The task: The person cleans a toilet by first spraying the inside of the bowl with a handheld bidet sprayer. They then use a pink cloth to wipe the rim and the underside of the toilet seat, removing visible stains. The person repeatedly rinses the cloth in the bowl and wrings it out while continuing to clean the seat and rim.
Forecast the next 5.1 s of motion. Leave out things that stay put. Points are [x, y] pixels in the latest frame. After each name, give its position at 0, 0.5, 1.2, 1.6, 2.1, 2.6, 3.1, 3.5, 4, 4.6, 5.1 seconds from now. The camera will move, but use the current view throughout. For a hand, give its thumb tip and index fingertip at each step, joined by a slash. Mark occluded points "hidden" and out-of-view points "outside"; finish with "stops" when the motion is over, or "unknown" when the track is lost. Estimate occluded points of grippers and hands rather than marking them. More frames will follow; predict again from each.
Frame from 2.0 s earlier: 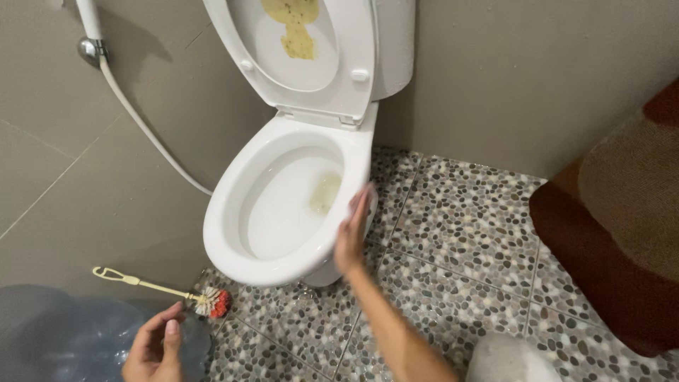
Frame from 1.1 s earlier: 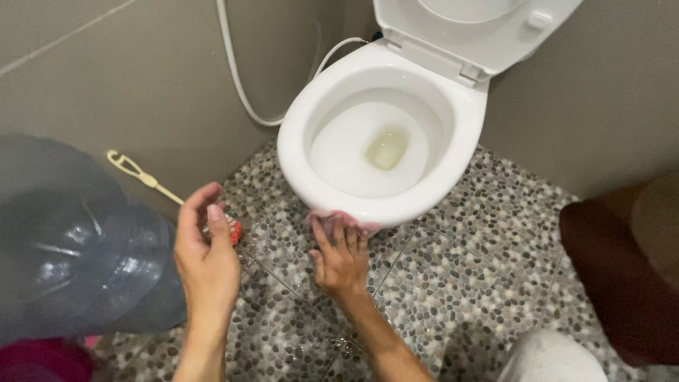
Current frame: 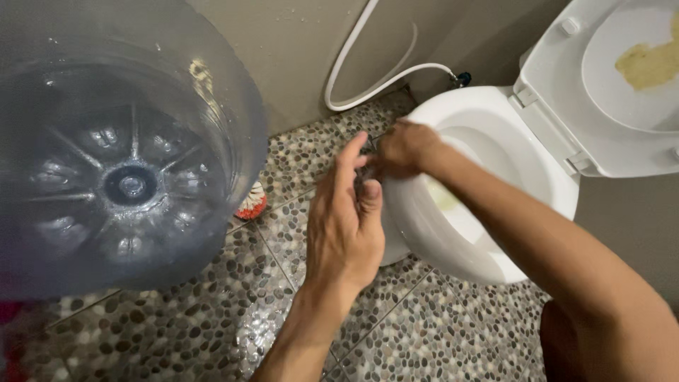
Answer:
pink cloth: [403, 167] [398, 130] [440, 253] [406, 217] [475, 96] [414, 138] [478, 95] [511, 135] [577, 211] [475, 300] [567, 289]
left hand: [370, 182]/[360, 132] [333, 170]/[335, 139] [387, 183]/[381, 171] [541, 20]/[501, 35] [421, 5]/[442, 25] [452, 46]/[454, 67] [440, 66]/[438, 82] [447, 84]/[446, 95] [449, 91]/[451, 102] [463, 89]/[469, 97] [445, 82]/[453, 91]
right hand: [380, 166]/[395, 160] [400, 124]/[411, 127] [447, 313]/[428, 275] [411, 236]/[393, 200] [475, 89]/[467, 96] [417, 141]/[402, 124] [487, 108]/[484, 91] [529, 157]/[520, 131] [585, 227]/[583, 206] [469, 307]/[483, 299] [586, 301]/[576, 275]

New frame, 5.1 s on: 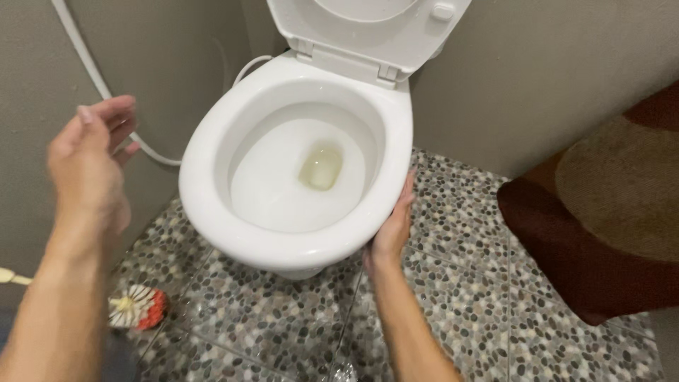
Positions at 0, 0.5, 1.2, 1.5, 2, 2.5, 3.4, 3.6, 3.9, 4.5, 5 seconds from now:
pink cloth: [407, 189] [196, 315] [331, 187] [296, 174] [178, 206] [174, 151] [227, 37] [261, 45] [267, 47] [273, 39] [316, 52]
left hand: [87, 106]/[129, 101] [51, 84]/[98, 71] [320, 207]/[310, 117] [265, 162]/[289, 137] [173, 179]/[181, 164] [178, 159]/[164, 140] [224, 42]/[241, 34] [244, 67]/[268, 58] [255, 74]/[284, 57] [308, 38]/[276, 15] [369, 43]/[320, 34]
right hand: [418, 192]/[414, 167] [216, 333]/[217, 281] [340, 155]/[325, 141] [322, 116]/[316, 118] [410, 83]/[400, 104] [469, 100]/[455, 111] [473, 84]/[446, 112] [464, 92]/[437, 121] [466, 98]/[436, 126] [475, 93]/[443, 122] [504, 85]/[467, 106]

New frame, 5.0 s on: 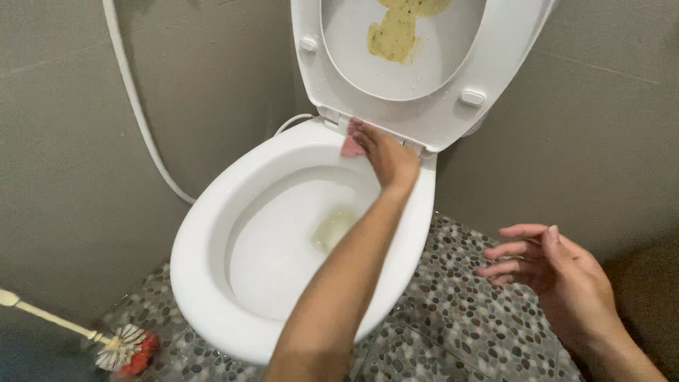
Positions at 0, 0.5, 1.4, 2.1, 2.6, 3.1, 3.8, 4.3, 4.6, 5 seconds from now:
pink cloth: [353, 141] [401, 161] [438, 265] [445, 280] [476, 292] [489, 287] [463, 315] [472, 249] [531, 232] [406, 358]
left hand: [408, 140]/[360, 126] [441, 175]/[404, 148] [400, 276]/[407, 249] [420, 286]/[420, 269] [467, 275]/[482, 272] [492, 290]/[485, 297] [459, 302]/[460, 302] outside outside outside
right hand: [550, 228]/[502, 237] [564, 224]/[515, 230] [461, 280]/[453, 258] [468, 284]/[464, 270] [488, 342]/[499, 287] [501, 291]/[494, 299] [474, 276]/[454, 307] [478, 222]/[474, 251] [532, 198]/[531, 227] [406, 335]/[402, 345]

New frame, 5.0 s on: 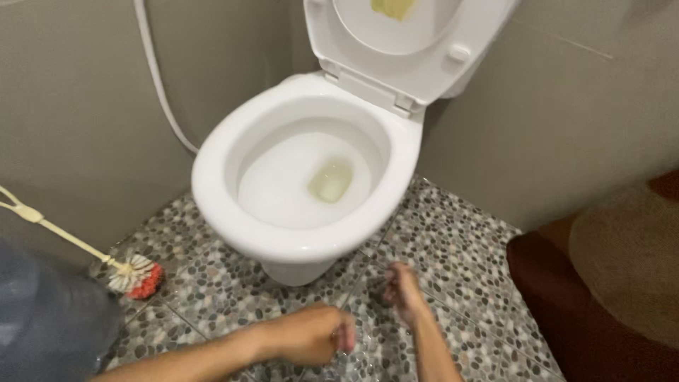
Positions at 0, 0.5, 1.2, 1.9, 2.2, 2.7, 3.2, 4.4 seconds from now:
pink cloth: [393, 284] [368, 219] [334, 218] [376, 255] [365, 257] [383, 203] [402, 151] [348, 218]
left hand: [326, 347]/[346, 349] [361, 231]/[360, 207] [315, 202]/[311, 190] [359, 253]/[363, 238] [359, 255]/[355, 227] [262, 161]/[250, 130] [229, 160]/[232, 124] [208, 163]/[227, 132]
right hand: [394, 266]/[390, 274] [385, 223]/[372, 215] [384, 222]/[384, 220] [399, 227]/[399, 211] [379, 251]/[363, 230] [373, 220]/[393, 190] [419, 147]/[399, 137] [333, 252]/[368, 206]

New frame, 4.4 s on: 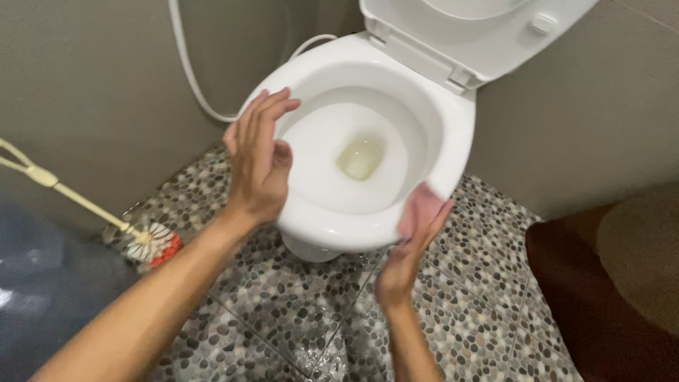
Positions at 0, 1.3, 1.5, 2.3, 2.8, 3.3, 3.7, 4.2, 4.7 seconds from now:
pink cloth: [421, 211] [264, 110] [264, 132] [262, 226] [357, 216] [237, 152] [287, 65] [314, 53] [251, 97]
left hand: [283, 138]/[294, 100] [117, 81]/[170, 64] [117, 83]/[170, 69] [126, 69]/[184, 57] [153, 72]/[207, 70] [181, 79]/[223, 79] [198, 73]/[220, 58] [197, 69]/[218, 50] [175, 77]/[200, 59]
right hand: [408, 248]/[439, 198] [263, 111]/[275, 110] [259, 119]/[273, 118] [299, 204]/[251, 205] [365, 243]/[337, 229] [242, 173]/[252, 128] [265, 75]/[272, 57] [306, 55]/[315, 63] [217, 140]/[219, 114]

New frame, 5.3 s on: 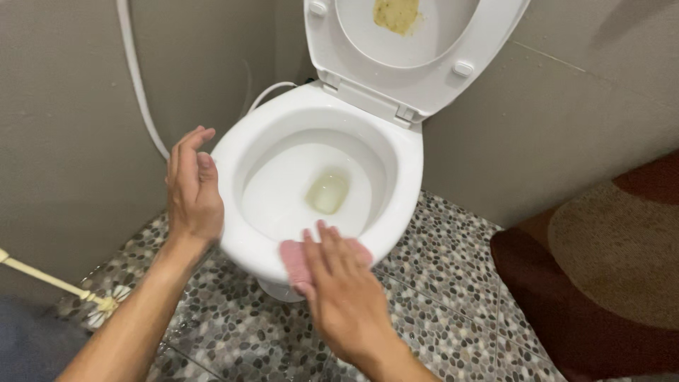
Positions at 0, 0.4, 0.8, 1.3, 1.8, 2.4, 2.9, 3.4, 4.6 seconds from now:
pink cloth: [318, 260] [389, 194] [412, 136] [423, 190] [289, 293] [389, 271] [301, 261] [314, 263] [410, 186]
left hand: [201, 154]/[208, 134] [211, 157]/[213, 140] [217, 151]/[217, 133] [218, 155]/[215, 135] [210, 162]/[202, 136] [195, 170]/[195, 138] [192, 174]/[192, 140] [201, 174]/[200, 138] [257, 182]/[244, 148]
right hand: [304, 282]/[311, 233] [388, 190]/[411, 173] [408, 133]/[405, 141] [430, 186]/[417, 184] [285, 289]/[302, 268] [393, 276]/[395, 247] [280, 288]/[287, 252] [297, 277]/[301, 244] [413, 180]/[426, 172]

